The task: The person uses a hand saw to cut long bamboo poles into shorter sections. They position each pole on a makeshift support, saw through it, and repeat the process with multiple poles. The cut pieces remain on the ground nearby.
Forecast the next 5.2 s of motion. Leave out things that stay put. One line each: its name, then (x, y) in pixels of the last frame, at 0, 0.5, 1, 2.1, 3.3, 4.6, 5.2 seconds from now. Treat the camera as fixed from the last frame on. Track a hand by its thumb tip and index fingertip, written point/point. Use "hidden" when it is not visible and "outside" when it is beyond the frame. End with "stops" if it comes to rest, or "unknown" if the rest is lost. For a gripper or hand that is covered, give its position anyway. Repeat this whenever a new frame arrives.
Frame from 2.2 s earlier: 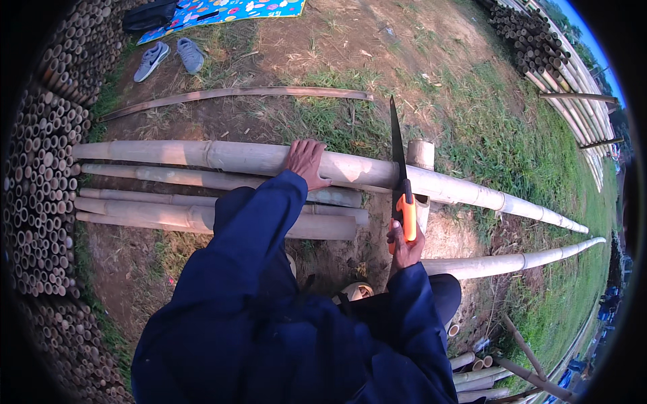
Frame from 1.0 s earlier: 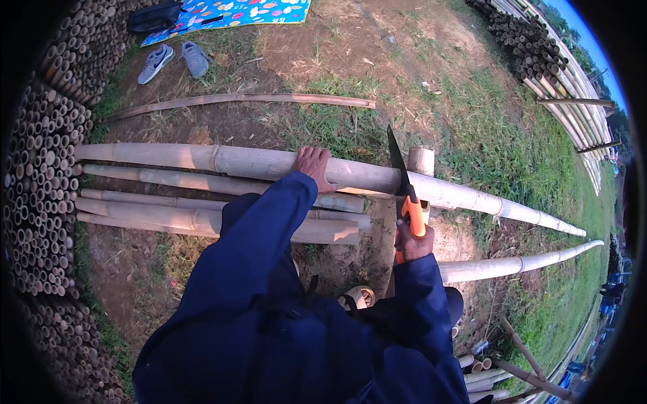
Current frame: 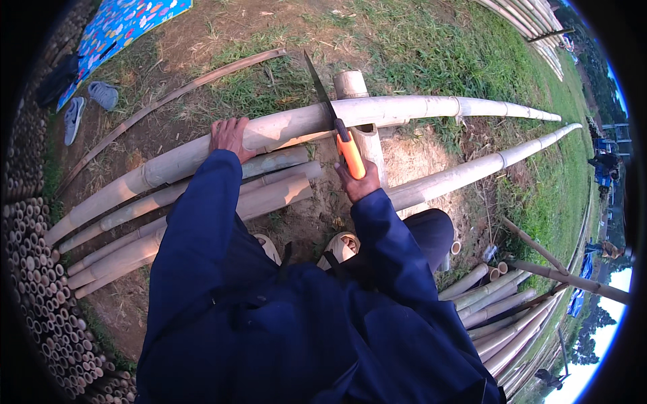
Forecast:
hand saw with orange handle: (338, 123) (332, 132) (347, 165) (366, 229) (364, 215) (370, 213) (372, 216)
thick pale bamboo pole section: (182, 161) (202, 155) (213, 154) (210, 157) (200, 160) (185, 172) (184, 174)
right hand: (337, 171)/(345, 176) (331, 168)/(338, 168) (346, 199)/(350, 194) (360, 257)/(362, 250) (358, 245)/(361, 239) (370, 254)/(372, 244) (371, 261)/(373, 250)

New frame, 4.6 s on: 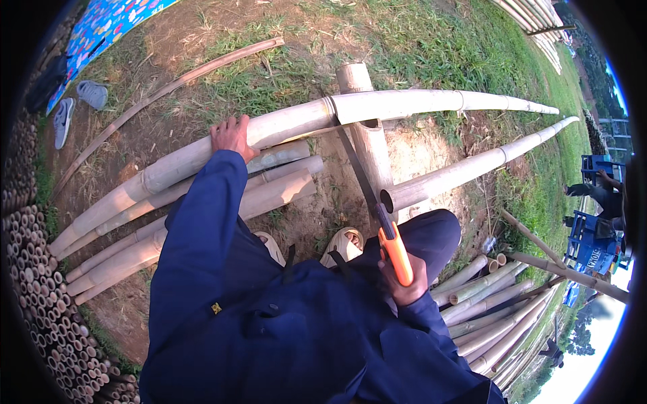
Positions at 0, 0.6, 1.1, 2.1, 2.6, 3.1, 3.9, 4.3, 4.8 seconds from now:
hand saw with orange handle: (381, 212) (382, 214) (376, 190) (351, 114) (349, 114) (350, 127) (355, 161) (345, 115) (345, 116)
thick pale bamboo pole section: (184, 162) (173, 168) (167, 173) (150, 185) (185, 166) (194, 167) (253, 166) (253, 168) (241, 162)
right hand: (379, 254)/(381, 244) (380, 261)/(382, 250) (378, 241)/(379, 233) (355, 164)/(361, 170) (349, 162)/(354, 166) (352, 178)/(356, 180) (354, 206)/(355, 202) (338, 157)/(344, 159) (343, 159)/(345, 159)

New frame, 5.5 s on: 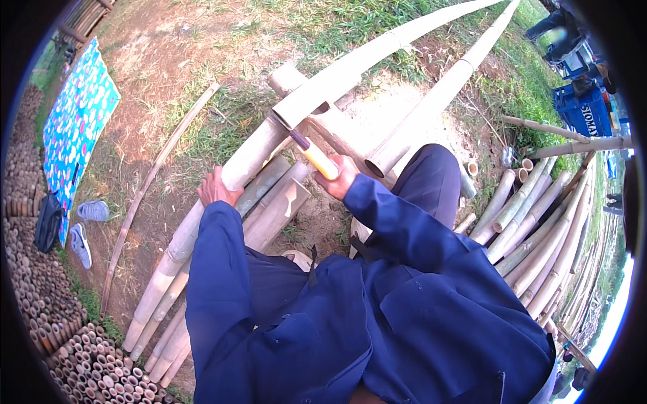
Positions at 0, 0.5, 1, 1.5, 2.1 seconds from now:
hand saw with orange handle: (300, 139) (423, 138) (482, 155) (464, 186) (444, 187)
thick pale bamboo pole section: (194, 220) (165, 211) (160, 192) stops
left hand: (237, 191)/(220, 170) (225, 171)/(201, 145) (229, 183)/(216, 168) (218, 229)/(209, 223) (242, 198)/(236, 188)
right hand: (316, 175)/(320, 174) (430, 207)/(432, 197) (472, 204)/(473, 202) (445, 206)/(452, 202) (424, 194)/(421, 191)

